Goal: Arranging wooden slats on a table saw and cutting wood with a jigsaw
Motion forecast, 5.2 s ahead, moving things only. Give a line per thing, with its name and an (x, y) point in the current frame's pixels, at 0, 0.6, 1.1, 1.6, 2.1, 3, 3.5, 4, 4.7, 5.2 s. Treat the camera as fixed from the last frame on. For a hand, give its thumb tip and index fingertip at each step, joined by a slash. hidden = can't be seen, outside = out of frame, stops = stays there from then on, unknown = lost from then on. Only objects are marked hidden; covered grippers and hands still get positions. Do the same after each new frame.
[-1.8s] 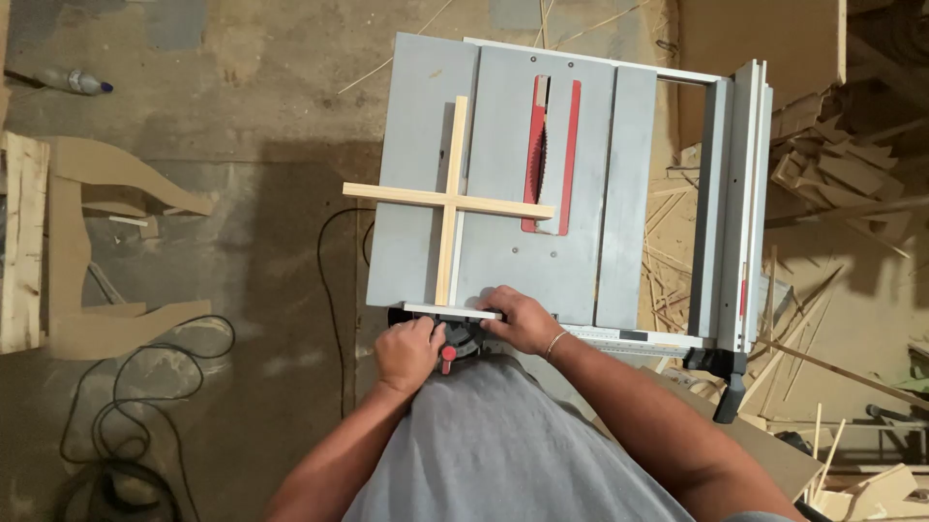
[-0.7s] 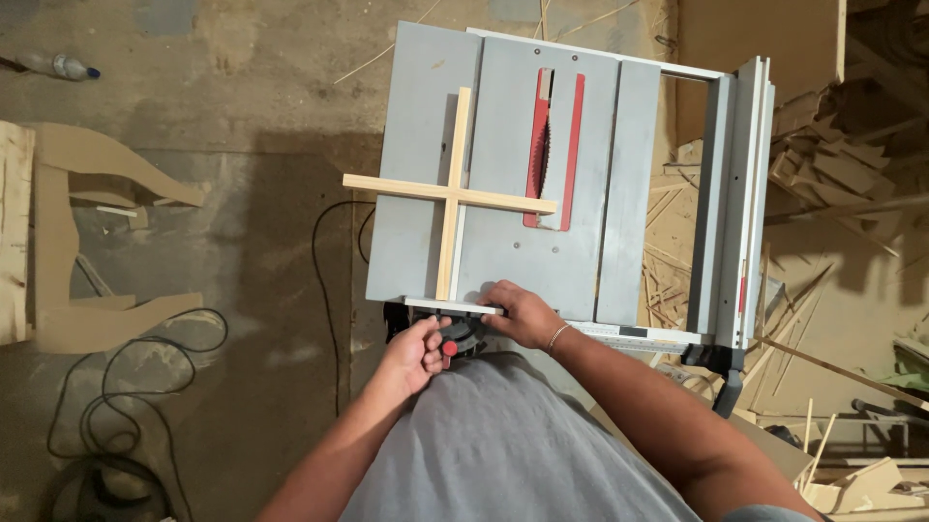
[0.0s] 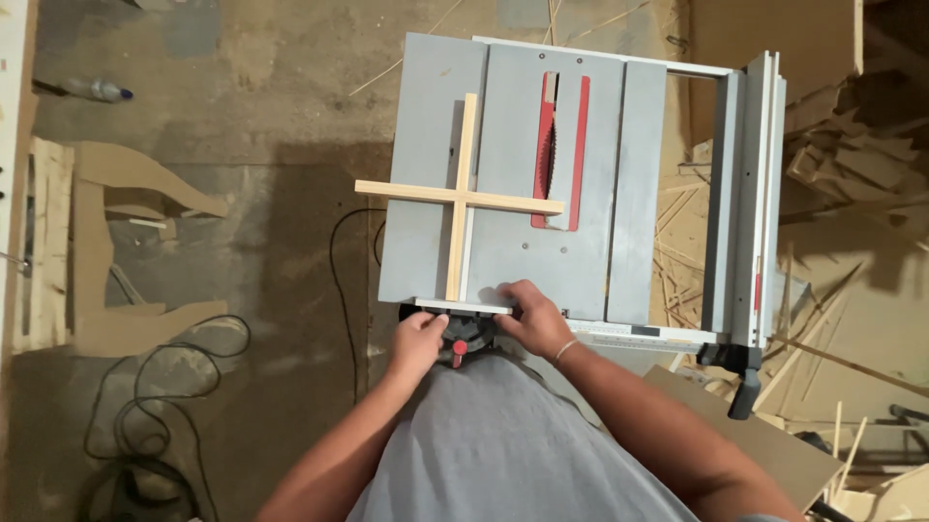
miter gauge with red knob: (463, 326) (461, 330) (457, 327) (455, 327) (455, 328) (451, 327) (455, 329) (456, 345) stops
left hand: (444, 317)/(442, 320) (456, 311)/(459, 296) (454, 313)/(464, 301) (452, 313)/(463, 302) (451, 314)/(463, 302) (435, 247)/(444, 219) (456, 224)/(460, 183) (457, 225)/(462, 183) (429, 213)/(428, 194) (442, 213)/(440, 197)
right hand: (495, 319)/(500, 296) (490, 334)/(494, 323) (485, 314)/(473, 341) (467, 325)/(480, 328) (462, 324)/(479, 335) (452, 356)/(462, 336) (446, 355)/(458, 335) (445, 373)/(454, 354) stops

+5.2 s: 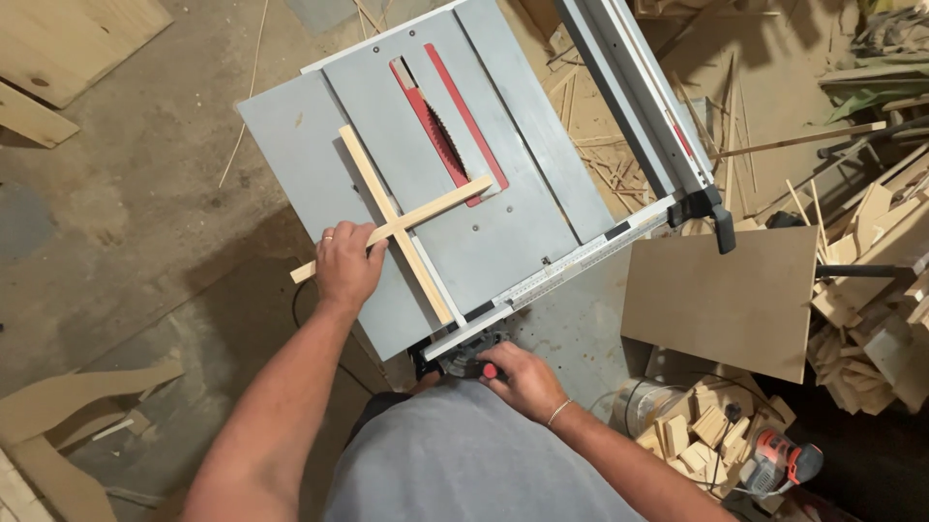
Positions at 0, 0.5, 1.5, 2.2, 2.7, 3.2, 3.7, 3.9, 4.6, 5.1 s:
wooden cross of two slats: (396, 225) (398, 223) (395, 222) (398, 219) (383, 219) (352, 185) (362, 212) (379, 225) (389, 219) (395, 221)
left hand: (384, 246)/(372, 233) (427, 268)/(392, 216) (427, 269)/(390, 215) (390, 249)/(349, 223) (368, 243)/(351, 232) (338, 207)/(325, 191) (354, 230)/(343, 214) (371, 249)/(359, 231) (384, 238)/(370, 220) (387, 243)/(371, 225)
right hand: (483, 380)/(480, 360) (479, 375)/(477, 353) (471, 365)/(468, 343) (499, 200)/(503, 173) (478, 184)/(477, 167) (468, 183)/(468, 147) (467, 191)/(467, 153) (474, 200)/(473, 173) (479, 180)/(475, 159) (480, 181)/(477, 162)

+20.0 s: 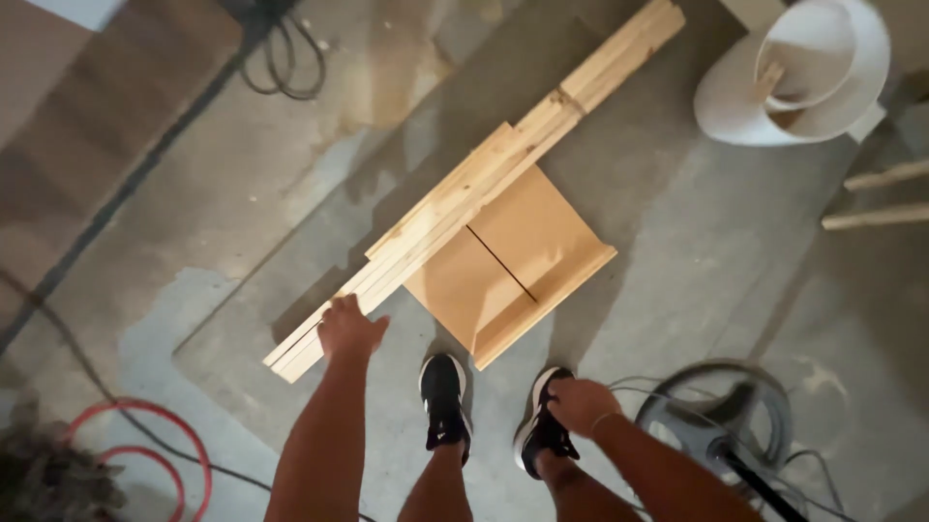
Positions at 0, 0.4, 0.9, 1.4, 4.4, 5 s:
bundle of long wooden slats: (473, 188) (467, 209) (470, 207) (417, 195) hidden hidden
wooden crosscut sled: (493, 252) (493, 252) (493, 252) (484, 239) outside outside
left hand: (387, 316)/(353, 299) (401, 296)/(361, 267) (396, 293)/(369, 272) (359, 264)/(326, 230) unknown
right hand: (552, 402)/(555, 398) (558, 369)/(561, 366) (530, 346)/(528, 331) (532, 319)/(529, 320) outside outside

